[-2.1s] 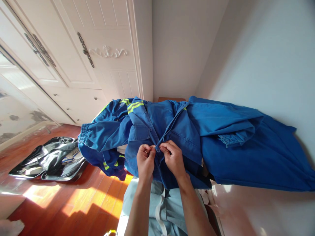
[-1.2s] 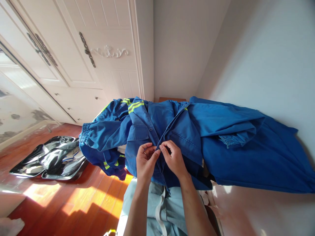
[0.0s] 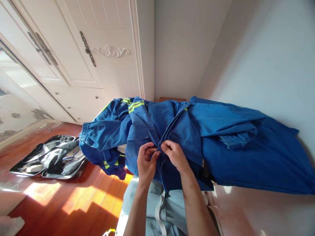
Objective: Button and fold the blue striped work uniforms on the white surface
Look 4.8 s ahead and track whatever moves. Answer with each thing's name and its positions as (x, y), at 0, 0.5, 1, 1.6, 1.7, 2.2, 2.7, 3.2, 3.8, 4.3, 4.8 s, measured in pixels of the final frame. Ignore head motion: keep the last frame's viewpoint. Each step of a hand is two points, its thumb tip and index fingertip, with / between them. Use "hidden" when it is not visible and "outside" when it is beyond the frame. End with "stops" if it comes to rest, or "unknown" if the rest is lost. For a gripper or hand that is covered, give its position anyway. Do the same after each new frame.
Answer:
left hand: (160, 151)/(152, 144) (157, 151)/(162, 144) (154, 154)/(157, 148) (144, 128)/(144, 123) (143, 125)/(144, 118) (148, 131)/(151, 131) (157, 127)/(158, 128) (163, 122)/(164, 120) (166, 123)/(167, 122) (162, 134)/(163, 128) (162, 133)/(162, 132)
right hand: (161, 144)/(162, 150) (162, 144)/(164, 151) (165, 152)/(166, 142) (162, 153)/(161, 148) (164, 145)/(162, 137) (167, 134)/(165, 133) (161, 129)/(160, 130) (162, 132)/(162, 129) (163, 130)/(165, 130) (161, 133)/(164, 131) (162, 133)/(162, 133)

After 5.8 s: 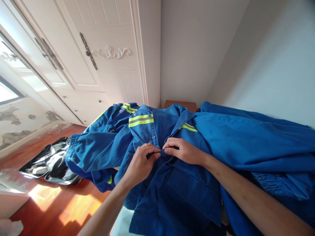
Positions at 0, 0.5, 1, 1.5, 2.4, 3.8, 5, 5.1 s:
blue work jacket with yellow stripes: (168, 162) (168, 161) (168, 162) (168, 162) (167, 164) (165, 157) (171, 152) (171, 152)
left hand: (159, 153)/(163, 153) (159, 153)/(165, 152) (157, 154)/(165, 151) (159, 154)/(162, 152) (164, 157)/(166, 150) (151, 131)/(157, 135) (175, 129)/(172, 128) (175, 129)/(171, 129)
right hand: (164, 150)/(163, 153) (163, 150)/(162, 150) (162, 150)/(162, 151) (162, 149)/(162, 150) (164, 146)/(161, 144) (189, 152)/(168, 138) (174, 137)/(170, 136) (174, 139)/(170, 137)

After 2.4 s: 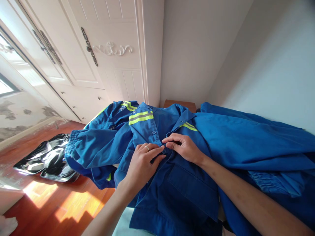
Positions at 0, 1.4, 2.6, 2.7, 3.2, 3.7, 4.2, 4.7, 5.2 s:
blue work jacket with yellow stripes: (168, 161) (166, 155) (171, 151) (171, 150) (170, 151) stops
left hand: (165, 155)/(166, 148) (152, 130)/(158, 134) (176, 128)/(173, 127) (176, 128)/(172, 128) (176, 126)/(172, 129) (175, 124)/(173, 127) (169, 134)/(174, 130) (171, 135)/(171, 132) (171, 134)/(168, 133)
right hand: (165, 144)/(162, 142) (189, 150)/(169, 137) (175, 136)/(171, 135) (175, 138)/(171, 136) (174, 135)/(172, 138) (173, 135)/(172, 137) (175, 141)/(171, 141) (176, 133)/(173, 133) (172, 133)/(170, 132)

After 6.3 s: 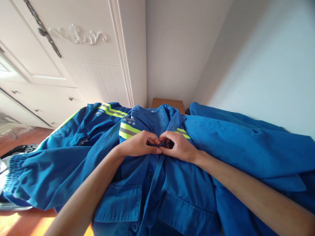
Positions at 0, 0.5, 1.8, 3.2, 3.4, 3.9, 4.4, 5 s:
left hand: (162, 152)/(160, 150) (160, 150)/(158, 150) (161, 147)/(162, 139) (162, 146)/(165, 135) (162, 146)/(165, 136) (160, 148)/(162, 140) (158, 151)/(160, 144) (160, 154)/(161, 146)
right hand: (160, 150)/(160, 143) (161, 143)/(160, 142) (162, 147)/(159, 140) (164, 148)/(160, 143) (164, 149)/(161, 144) (165, 150)/(161, 146) (165, 152)/(160, 151) (165, 152)/(160, 152)

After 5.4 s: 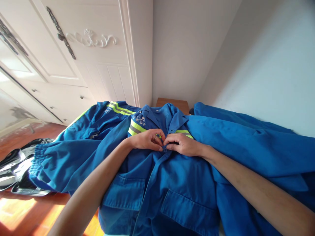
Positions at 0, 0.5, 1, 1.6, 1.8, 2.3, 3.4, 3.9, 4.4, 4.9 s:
blue work jacket with yellow stripes: (165, 167) (165, 166) (165, 166) (165, 165) (165, 165) (166, 164) (172, 163) (169, 163) stops
left hand: (164, 152)/(165, 143) (164, 151)/(166, 141) (166, 152)/(166, 141) (161, 132)/(165, 124) (147, 122)/(154, 116) (150, 125)/(153, 129) (168, 124)/(172, 124) (166, 133)/(171, 128) (167, 128)/(170, 123) (173, 125)/(168, 124)
right hand: (166, 147)/(163, 148) (167, 145)/(166, 148) (165, 145)/(166, 148) (173, 128)/(172, 123) (178, 129)/(171, 122) (177, 124)/(171, 123) (177, 127)/(171, 127) (174, 127)/(167, 127) (170, 130)/(165, 128) (168, 131)/(166, 123)

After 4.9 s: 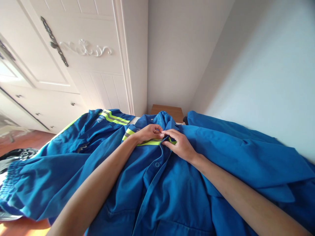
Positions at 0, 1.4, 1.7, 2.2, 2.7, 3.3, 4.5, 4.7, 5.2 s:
left hand: (166, 136)/(163, 134) (162, 142)/(163, 142) (162, 143)/(162, 143) (161, 143)/(164, 144) (162, 142)/(165, 143) (163, 144)/(165, 145) (169, 145)/(165, 147) stops
right hand: (162, 142)/(160, 133) (165, 142)/(159, 138) (166, 142)/(160, 137) (167, 141)/(161, 137) (168, 144)/(161, 137) (168, 145)/(161, 136) (168, 147)/(161, 134) stops

